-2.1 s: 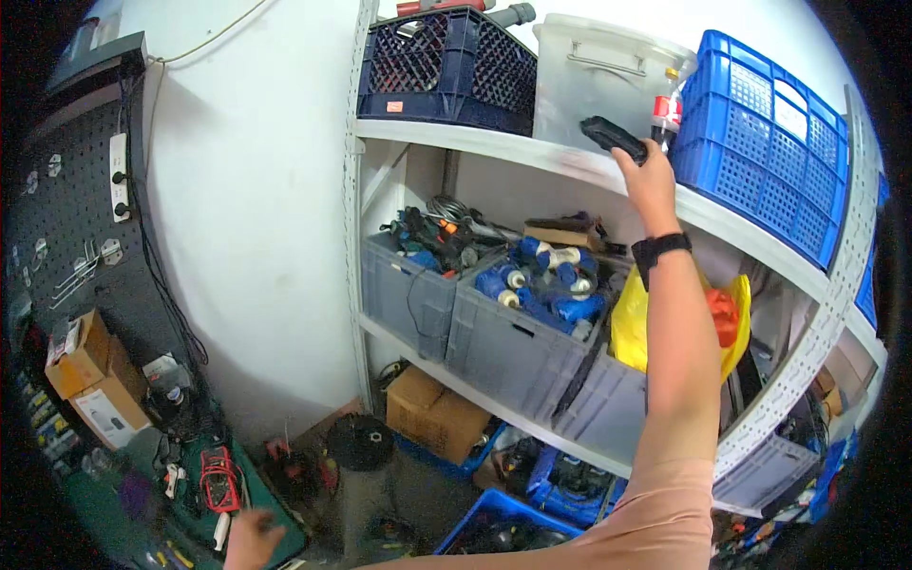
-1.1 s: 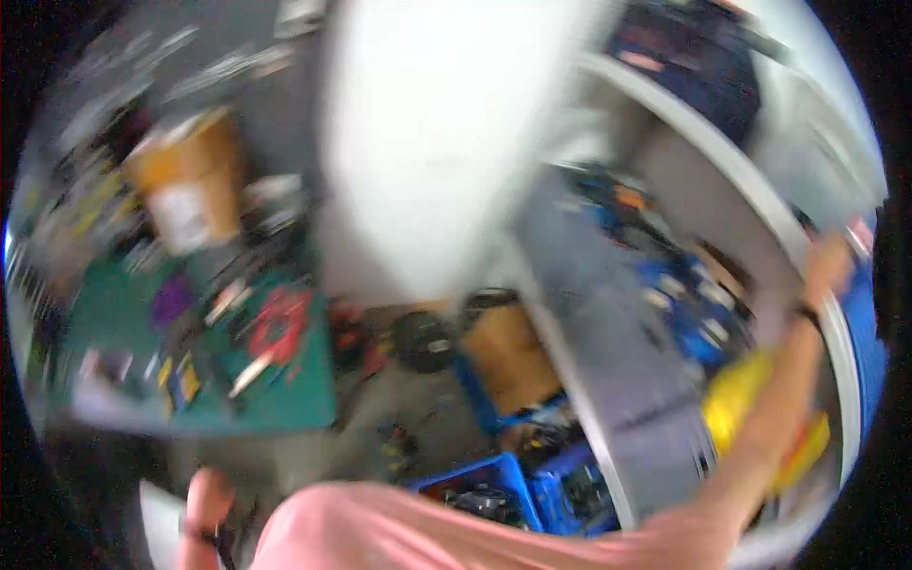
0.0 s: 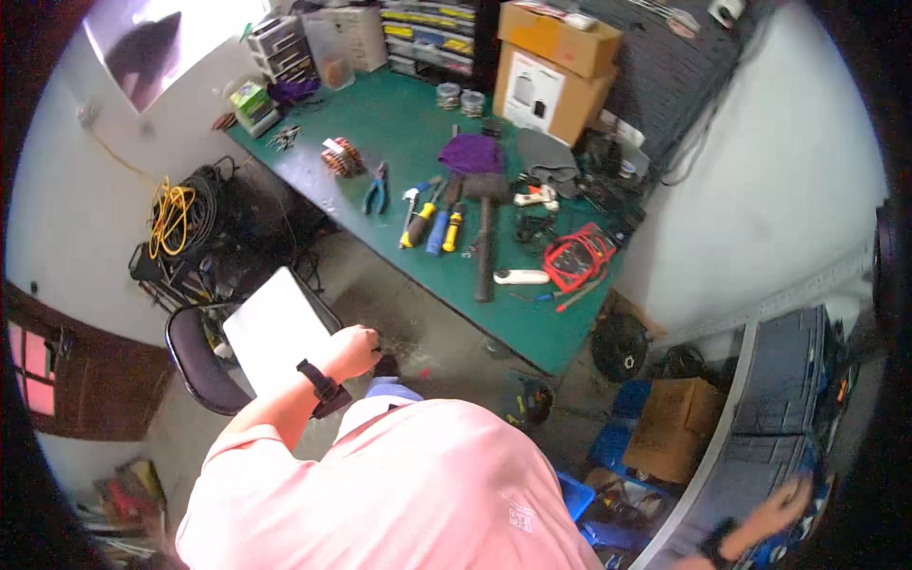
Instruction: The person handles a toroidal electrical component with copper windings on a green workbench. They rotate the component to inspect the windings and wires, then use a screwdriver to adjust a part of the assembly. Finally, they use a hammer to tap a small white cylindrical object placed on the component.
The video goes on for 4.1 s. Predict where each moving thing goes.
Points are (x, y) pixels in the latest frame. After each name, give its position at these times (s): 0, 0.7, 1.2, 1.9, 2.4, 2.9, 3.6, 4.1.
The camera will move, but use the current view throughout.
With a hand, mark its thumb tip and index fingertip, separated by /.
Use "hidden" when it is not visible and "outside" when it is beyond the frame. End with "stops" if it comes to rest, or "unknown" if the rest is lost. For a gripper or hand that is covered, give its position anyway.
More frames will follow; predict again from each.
left hand: (378, 356)/(369, 348) (332, 211)/(320, 185) (328, 184)/(313, 156) (339, 128)/(340, 128) (324, 147)/(330, 142) (302, 163)/(306, 154) stops

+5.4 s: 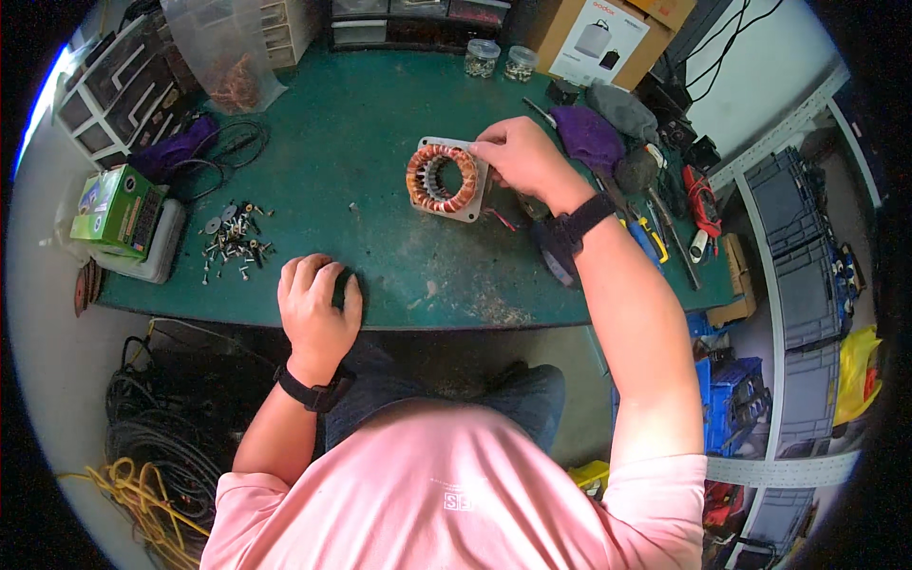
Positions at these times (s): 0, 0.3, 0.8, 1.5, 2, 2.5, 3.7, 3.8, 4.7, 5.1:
copper-wound motor stator: (447, 178) (451, 174) (444, 176) (449, 174) (452, 177) (450, 179) (450, 186) (452, 186) (458, 210) (465, 209)
left hand: (346, 280)/(338, 268) (348, 280)/(340, 268) (347, 279)/(339, 267) (350, 281)/(341, 269) (352, 279)/(342, 267) (349, 281)/(340, 267) (349, 280)/(338, 267) (349, 280)/(338, 267) (357, 284)/(346, 274) (394, 276)/(368, 243)
right hand: (471, 148)/(478, 153) (477, 146)/(483, 157) (470, 146)/(482, 150) (477, 145)/(486, 154) (479, 148)/(485, 154) (478, 150)/(484, 156) (475, 159)/(481, 158) (477, 160)/(482, 160) (490, 195)/(490, 182) (499, 206)/(498, 188)

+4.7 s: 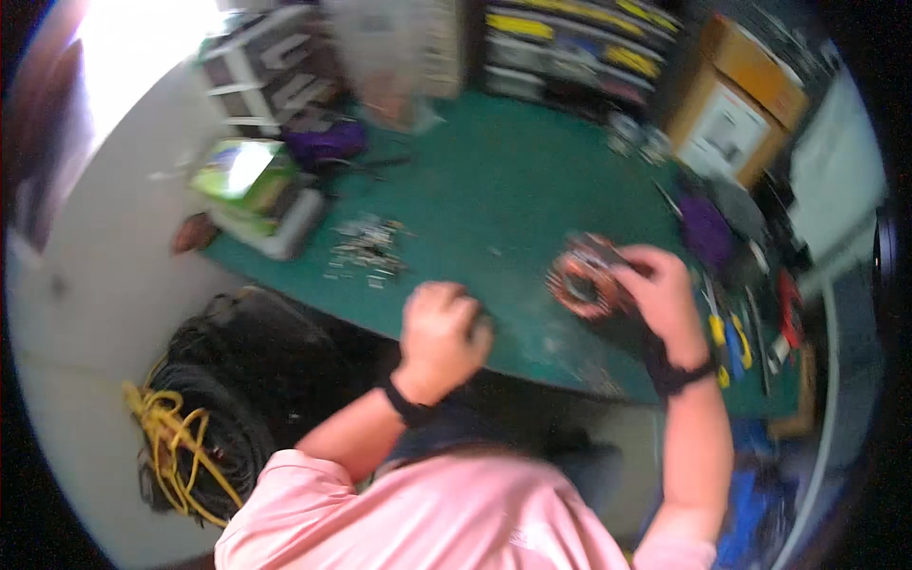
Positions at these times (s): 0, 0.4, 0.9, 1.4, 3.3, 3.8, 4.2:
copper-wound motor stator: (589, 276) (593, 276) (574, 285) (563, 314) (544, 312) (541, 322) (532, 322)
left hand: (481, 320)/(474, 309) (519, 322)/(504, 287) (555, 287)/(549, 241) (537, 336)/(544, 272) (534, 348)/(538, 266) (521, 361)/(520, 284) (519, 363)/(503, 295)
right hand: (618, 270)/(619, 257) (622, 281)/(623, 263) (599, 304)/(604, 286) (578, 360)/(577, 340) (565, 309)/(569, 310) (583, 346)/(587, 335) (563, 363)/(573, 332)

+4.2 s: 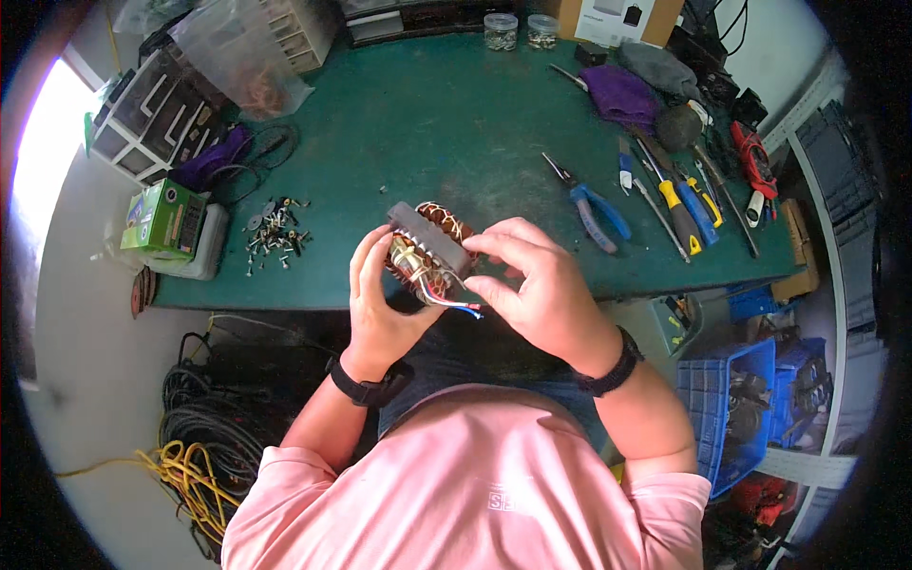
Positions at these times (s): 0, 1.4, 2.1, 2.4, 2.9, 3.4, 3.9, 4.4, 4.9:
copper-wound motor stator: (430, 248) (426, 256) (429, 256) (431, 253) (433, 251) (460, 221) (466, 202) (454, 207) (454, 207)
left hand: (447, 295)/(388, 231) (448, 298)/(383, 248) (446, 297)/(388, 244) (448, 299)/(389, 240) (448, 298)/(391, 236) (472, 263)/(441, 171) (487, 236)/(446, 148) (354, 238)/(332, 215) (365, 240)/(344, 217)
right hand: (475, 281)/(473, 244) (467, 300)/(461, 260) (469, 301)/(463, 260) (470, 299)/(466, 257) (473, 294)/(470, 252) (523, 236)/(525, 199) (537, 265)/(545, 219) (540, 261)/(548, 236) (544, 255)/(553, 235)

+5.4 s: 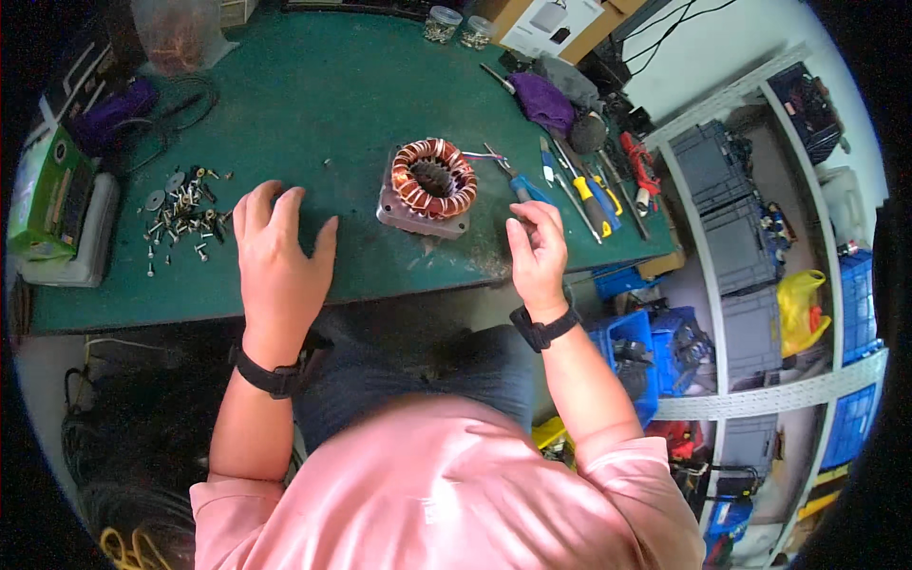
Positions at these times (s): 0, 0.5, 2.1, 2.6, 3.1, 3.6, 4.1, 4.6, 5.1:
left hand: (319, 224)/(296, 191) (330, 242)/(311, 202) (302, 245)/(277, 217) (300, 260)/(276, 217) (282, 287)/(263, 241) (280, 278)/(265, 235) (322, 276)/(316, 248) (414, 264)/(414, 224) (412, 247)/(391, 161)
right hand: (506, 222)/(511, 208) (520, 226)/(521, 212) (515, 389)/(510, 391) (478, 394)/(473, 396) (475, 379)/(469, 382) (472, 365)/(465, 367) (494, 327)/(487, 324) (524, 358)/(522, 353) (564, 342)/(562, 329)

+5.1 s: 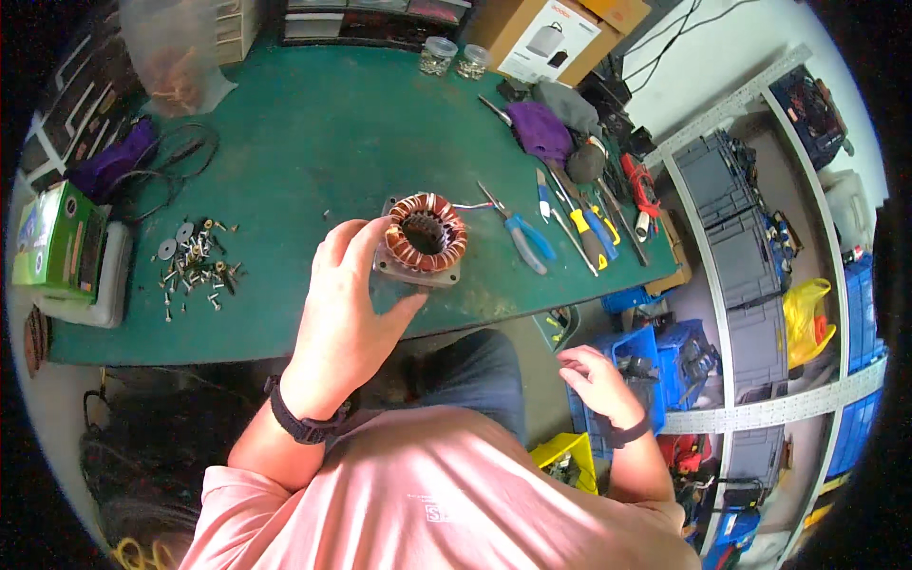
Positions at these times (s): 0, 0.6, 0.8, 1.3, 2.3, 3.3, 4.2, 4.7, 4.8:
copper-wound motor stator: (423, 239) (417, 241) (414, 240) (410, 237) (397, 245) (414, 247) stops
left hand: (408, 299)/(385, 220) (413, 295)/(365, 217) (413, 286)/(366, 204) (421, 272)/(373, 204) (405, 289)/(356, 208) (412, 313)/(353, 227) (411, 304)/(348, 230) (411, 303)/(350, 230) unknown
right hand: (561, 373)/(560, 360) (476, 230)/(470, 196) (459, 227)/(445, 197) (450, 248)/(437, 200) (432, 262)/(439, 219) (452, 267)/(450, 221) (447, 275)/(447, 220) stops

